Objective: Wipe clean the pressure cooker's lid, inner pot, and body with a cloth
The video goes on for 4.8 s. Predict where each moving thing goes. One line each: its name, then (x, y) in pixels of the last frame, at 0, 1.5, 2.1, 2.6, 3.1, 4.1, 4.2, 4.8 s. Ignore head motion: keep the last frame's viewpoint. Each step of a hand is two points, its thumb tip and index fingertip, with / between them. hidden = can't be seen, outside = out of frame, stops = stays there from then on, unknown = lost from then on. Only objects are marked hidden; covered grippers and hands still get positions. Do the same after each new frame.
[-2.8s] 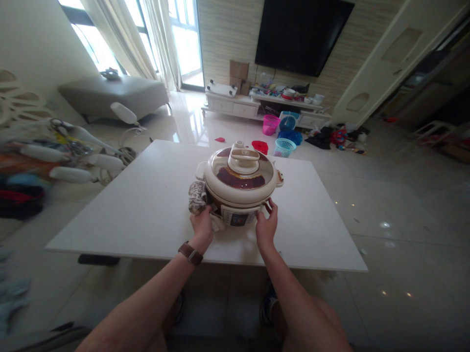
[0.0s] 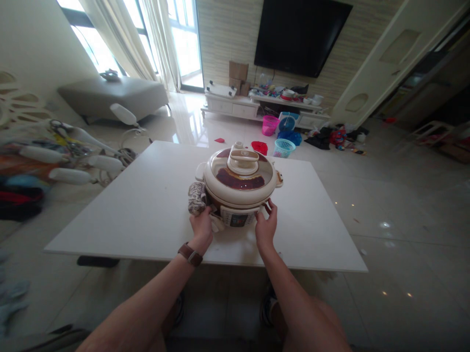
brown and cream patterned cloth: (197, 198) (197, 199) (195, 196) (245, 193) (221, 184) (198, 201) (199, 212) (214, 220)
left hand: (211, 208)/(208, 205) (211, 207)/(208, 204) (206, 203)/(203, 201) (239, 203)/(244, 192) (222, 191)/(220, 181) (206, 208)/(204, 206) (211, 216)/(207, 215) (224, 223)/(222, 225)

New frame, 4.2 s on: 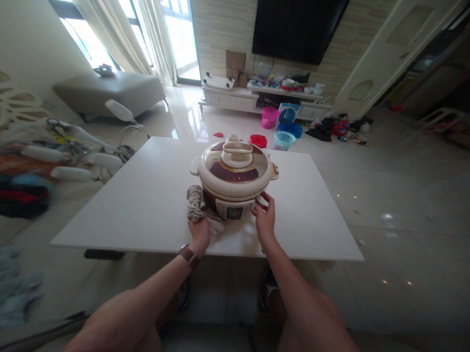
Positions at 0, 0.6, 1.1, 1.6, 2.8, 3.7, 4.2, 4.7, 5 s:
brown and cream patterned cloth: (196, 205) (211, 213) (243, 233) (244, 229) (253, 174) (259, 210) (258, 214) (248, 219) (256, 215)
left hand: (207, 210)/(204, 208) (220, 216)/(218, 218) (244, 241)/(244, 238) (238, 223)/(242, 212) (202, 193)/(206, 195) (201, 197)/(204, 193) (203, 194)/(205, 191) stops
right hand: (257, 207)/(262, 194) (257, 207)/(263, 194) (256, 206)/(262, 195) (259, 236)/(251, 224) (246, 196)/(243, 174) (257, 208)/(261, 204) (257, 211)/(260, 206) (250, 216)/(254, 212) (252, 213)/(255, 209)

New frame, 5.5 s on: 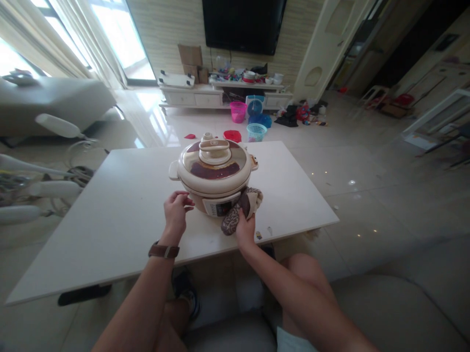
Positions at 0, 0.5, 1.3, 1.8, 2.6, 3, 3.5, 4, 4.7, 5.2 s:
brown and cream patterned cloth: (242, 208) (243, 205) (254, 187) (265, 165) (259, 172) (252, 211) (233, 221) (222, 202) (218, 232) hidden
cream and brown pressure cooker: (214, 177) (214, 177) (214, 177) (214, 177) (212, 178) (213, 190) (211, 189) (214, 174) (214, 170) (214, 170)
left hand: (187, 197)/(188, 195) (188, 197)/(189, 195) (191, 199)/(192, 197) (213, 210)/(215, 214) (221, 213)/(207, 211) (199, 220)/(183, 210) (184, 211)/(177, 193) (190, 196)/(176, 175) unknown
right hand: (241, 208)/(244, 203) (246, 202)/(250, 198) (251, 187)/(254, 183) (266, 162)/(266, 159) (254, 165)/(257, 166) (251, 197)/(255, 199) (234, 207)/(240, 208) (223, 187)/(231, 189) (219, 221)/(227, 204) (235, 187)/(240, 189)

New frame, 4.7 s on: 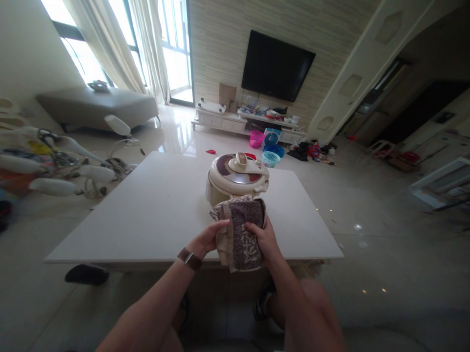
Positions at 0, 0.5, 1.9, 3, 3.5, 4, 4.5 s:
brown and cream patterned cloth: (241, 233) hidden (223, 179) (201, 194) (226, 213) (221, 209) (231, 217)
right hand: (245, 223)/(250, 212) (258, 200)/(260, 203) (260, 199)/(257, 200) (261, 198)/(259, 199) (261, 198)/(258, 199) (262, 198)/(260, 198) (264, 198)/(262, 198)

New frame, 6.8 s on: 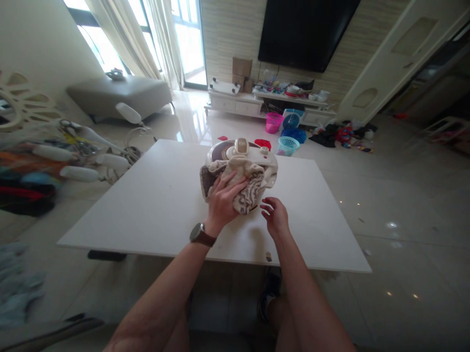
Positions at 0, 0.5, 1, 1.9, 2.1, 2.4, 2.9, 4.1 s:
brown and cream patterned cloth: (239, 184) (203, 175) (204, 178) (200, 175) (197, 182) (200, 189) (217, 204) (212, 198)
left hand: (240, 195)/(245, 181) (212, 184)/(208, 177) (213, 189)/(212, 188) (210, 188)/(207, 187) (205, 189)/(202, 190) (209, 196)/(207, 198) (228, 211)/(227, 212) (224, 205)/(221, 205)
right hand: (269, 200)/(268, 200) (271, 201)/(269, 201) (259, 200)/(264, 184) (258, 202)/(262, 185) stops

